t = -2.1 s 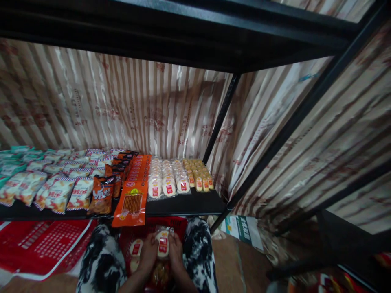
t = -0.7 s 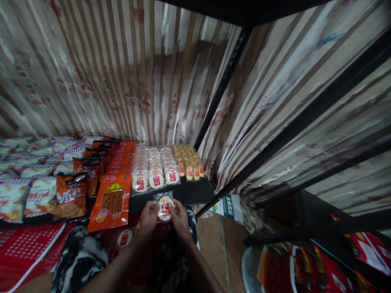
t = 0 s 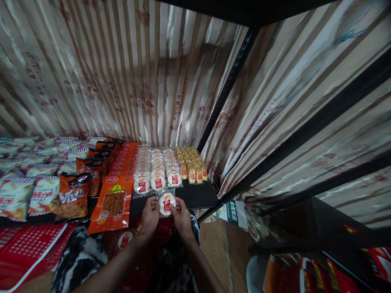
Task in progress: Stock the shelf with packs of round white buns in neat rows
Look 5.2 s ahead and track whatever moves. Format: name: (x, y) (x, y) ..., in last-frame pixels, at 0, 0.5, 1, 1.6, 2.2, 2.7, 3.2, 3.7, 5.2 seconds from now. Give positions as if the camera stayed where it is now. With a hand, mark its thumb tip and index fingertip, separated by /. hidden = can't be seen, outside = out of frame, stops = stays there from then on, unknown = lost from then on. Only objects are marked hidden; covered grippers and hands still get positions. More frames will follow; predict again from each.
clear pack of round white bun with red label: (167, 203) (161, 198) (160, 192) (159, 189) (159, 190) (160, 187) (159, 189) (159, 188) (160, 193)
left hand: (158, 202)/(157, 199) (153, 201)/(154, 194) (152, 197)/(153, 189) (152, 197)/(154, 188) (154, 206)/(160, 193) (157, 206)/(163, 194) (158, 204)/(163, 194) (155, 206)/(160, 194) (191, 165)/(191, 158)
right hand: (171, 205)/(172, 199) (168, 200)/(168, 196) (166, 194)/(166, 190) (164, 190)/(165, 187) (165, 191)/(166, 186) (186, 192)/(184, 186) (187, 191)/(183, 184) (166, 194)/(162, 189) (197, 174)/(206, 165)

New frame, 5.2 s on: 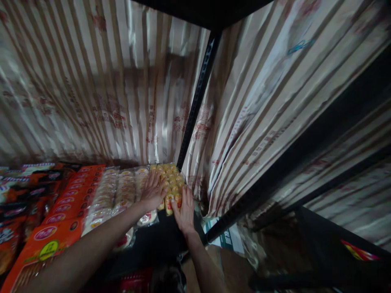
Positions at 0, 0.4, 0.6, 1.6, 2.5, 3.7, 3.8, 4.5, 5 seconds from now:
left hand: (165, 190)/(166, 179) (174, 177)/(174, 170) (178, 176)/(177, 171) (179, 171)/(176, 168) (169, 169)/(165, 164) (171, 176)/(170, 169) (174, 178)/(173, 171) (184, 184)/(184, 178) (171, 182)/(168, 173)
right hand: (174, 200)/(184, 187) (169, 203)/(181, 188) stops

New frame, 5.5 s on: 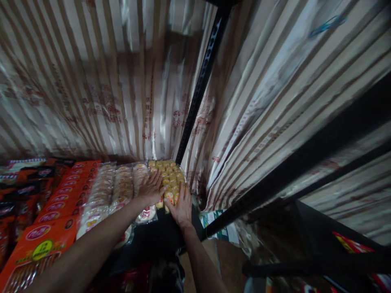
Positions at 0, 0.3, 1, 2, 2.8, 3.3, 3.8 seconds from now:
left hand: (165, 187)/(162, 176) (167, 203)/(167, 187) (163, 258)/(173, 235) (167, 232)/(172, 214) (174, 227)/(179, 211) (174, 205)/(176, 190) (179, 195)/(176, 184)
right hand: (167, 198)/(182, 183) (169, 198)/(182, 184) (167, 199)/(180, 184) (178, 206)/(187, 193) (180, 206)/(188, 193) (175, 211)/(184, 193) (171, 211)/(184, 193)

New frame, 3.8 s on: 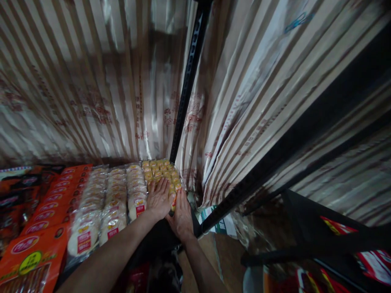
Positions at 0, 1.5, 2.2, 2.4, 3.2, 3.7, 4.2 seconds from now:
left hand: (173, 193)/(171, 182) (169, 197)/(169, 186) outside/(119, 279) outside/(113, 269) (104, 280)/(116, 247) (97, 273)/(112, 249) (91, 267)/(107, 247)
right hand: (167, 209)/(179, 191) (166, 207)/(180, 190) (147, 226)/(146, 209) (132, 233)/(132, 216) (119, 239)/(118, 225) (119, 231)/(119, 221) (114, 217)/(110, 213)

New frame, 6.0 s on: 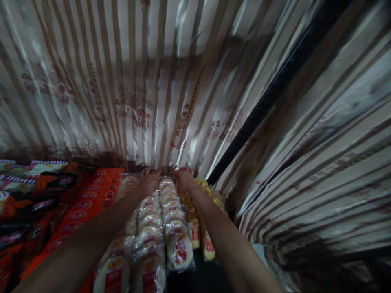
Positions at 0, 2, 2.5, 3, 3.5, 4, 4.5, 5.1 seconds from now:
left hand: (157, 181)/(162, 174) (161, 181)/(162, 184) (163, 182)/(164, 183) (161, 181)/(165, 183) (161, 180)/(165, 183) (161, 186)/(161, 187) stops
right hand: (174, 176)/(171, 175) (176, 185)/(175, 184) (176, 184)/(175, 184) (178, 185)/(176, 184) (178, 189)/(177, 189) (179, 187)/(177, 189) (179, 186)/(176, 187) (178, 192)/(178, 191)

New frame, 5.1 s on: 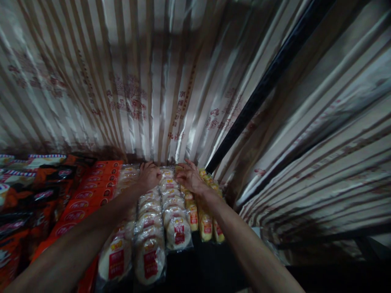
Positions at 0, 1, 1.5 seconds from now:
left hand: (159, 176)/(160, 178) (161, 185)/(161, 185) (160, 182)/(162, 184)

